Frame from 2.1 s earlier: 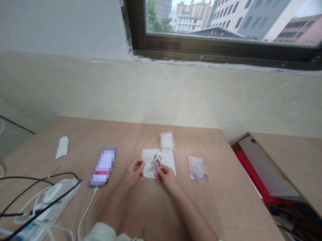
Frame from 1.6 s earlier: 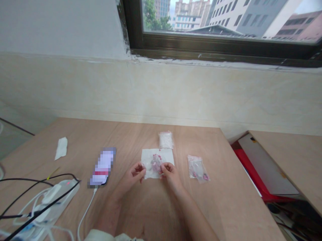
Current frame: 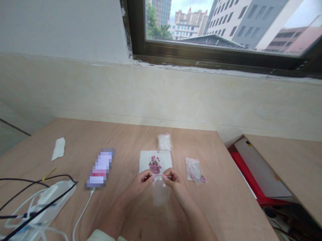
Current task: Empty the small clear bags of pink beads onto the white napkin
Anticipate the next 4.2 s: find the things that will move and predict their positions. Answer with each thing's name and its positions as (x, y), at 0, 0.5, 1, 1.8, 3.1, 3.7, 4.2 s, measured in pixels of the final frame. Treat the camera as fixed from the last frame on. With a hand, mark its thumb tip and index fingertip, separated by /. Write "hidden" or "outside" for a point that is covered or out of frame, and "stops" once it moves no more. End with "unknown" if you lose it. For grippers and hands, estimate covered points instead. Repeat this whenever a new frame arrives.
small clear zip bag: (160, 190) (158, 184) (163, 142) stops
small clear zip bag: (195, 171) (195, 171) (195, 171) (196, 172) (154, 184) (156, 172) (153, 173)
left hand: (156, 177)/(153, 183) (152, 172)/(149, 179) (142, 168)/(145, 173) (146, 173)/(147, 177) (157, 183)/(153, 188) (155, 173)/(153, 177) (147, 169)/(149, 173)
right hand: (162, 176)/(165, 180) (163, 177)/(164, 180) (175, 146)/(179, 143) (203, 170)/(201, 166) (156, 182)/(159, 189) (158, 174)/(158, 177) (158, 169)/(157, 170)

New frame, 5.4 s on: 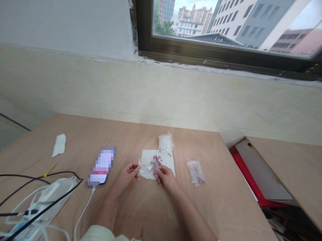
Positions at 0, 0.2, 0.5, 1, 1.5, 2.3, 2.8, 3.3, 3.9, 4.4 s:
small clear zip bag: (148, 167) (148, 167) (147, 165) (147, 166) (145, 167) (146, 164) (146, 162) (145, 164) (145, 169) (154, 170)
small pink bead: hidden hidden (186, 143) (189, 135) hidden hidden hidden hidden (166, 161) hidden
right hand: (156, 168)/(157, 172) (156, 168)/(157, 172) (169, 159)/(168, 161) (190, 137)/(189, 136) (182, 132)/(181, 131) (172, 126)/(176, 126) (174, 127)/(174, 128) unknown

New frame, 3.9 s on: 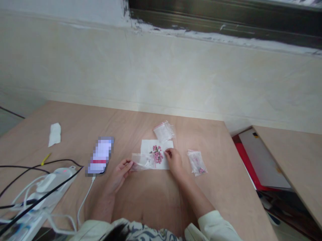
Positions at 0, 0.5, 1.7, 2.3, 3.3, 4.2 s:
small clear zip bag: (143, 161) (153, 161) (159, 185) (157, 166) (164, 132) (164, 132)
small clear zip bag: (197, 162) (197, 162) (197, 162) (197, 162) (196, 161) (155, 181)
left hand: (134, 163)/(133, 162) (147, 176)/(146, 172) (159, 171)/(157, 178) (146, 158)/(149, 162) (144, 165)/(144, 170) (155, 183)/(149, 183)
right hand: (166, 152)/(165, 152) (164, 161)/(164, 165) (160, 172)/(164, 174) (162, 157)/(164, 162) (202, 162)/(199, 160) (167, 175)/(169, 176)

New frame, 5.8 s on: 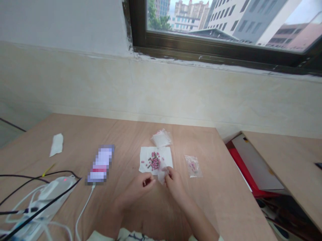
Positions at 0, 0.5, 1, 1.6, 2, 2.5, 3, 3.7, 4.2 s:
small clear zip bag: (162, 173) (147, 172) (143, 167) (144, 165) (145, 165) (147, 164) (155, 178) (155, 188) (162, 189)
left hand: (153, 180)/(151, 185) (141, 173)/(139, 176) (139, 169)/(138, 170) (139, 166)/(136, 168) (141, 164)/(138, 166) (142, 167)/(141, 168) (151, 168)/(151, 172) (154, 173)/(150, 179) (156, 174)/(152, 180)
right hand: (166, 177)/(161, 174) (157, 169)/(158, 168) (152, 168)/(154, 171) (153, 165)/(155, 169) (154, 165)/(155, 168) (156, 164)/(157, 165) (162, 168)/(162, 166) (160, 172)/(162, 175) (161, 171)/(165, 176)

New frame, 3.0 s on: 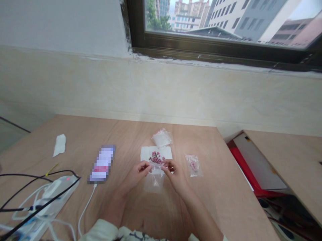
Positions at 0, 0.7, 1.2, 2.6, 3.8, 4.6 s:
small clear zip bag: (155, 177) (155, 186) (162, 187) (163, 138) stops
small clear zip bag: (194, 165) (194, 165) (194, 165) hidden (155, 183) (155, 180)
left hand: (151, 167)/(151, 171) (154, 172)/(151, 178) (156, 173)/(152, 179) (147, 170)/(147, 175) (157, 184)/(154, 189) (154, 179)/(152, 184)
right hand: (162, 167)/(162, 165) (160, 171)/(163, 174) (161, 170)/(165, 175) unknown

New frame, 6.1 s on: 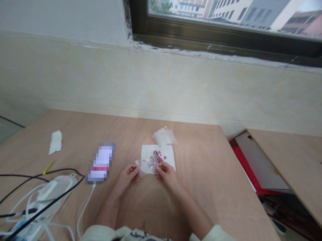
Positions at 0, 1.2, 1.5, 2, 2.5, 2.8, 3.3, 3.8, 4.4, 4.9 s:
small clear zip bag: (146, 166) (148, 163) (150, 162) (152, 163) (151, 162) (151, 163) (153, 170) (157, 180) (156, 183) (159, 184)
left hand: (141, 168)/(140, 169) (143, 164)/(141, 162) (145, 163)/(143, 161) (146, 163)/(146, 162) (148, 166)/(148, 164) (147, 166)/(147, 165) (148, 179)/(150, 178) (153, 170)/(152, 175) (154, 174)/(151, 178) (157, 174)/(155, 180)
right hand: (156, 166)/(158, 168) (158, 164)/(158, 167) (158, 164)/(159, 166) (159, 163)/(159, 166) (158, 162)/(156, 162) (158, 162)/(155, 159) (163, 164)/(164, 162) (163, 170)/(165, 171) (160, 173)/(163, 176) (160, 172)/(163, 175)

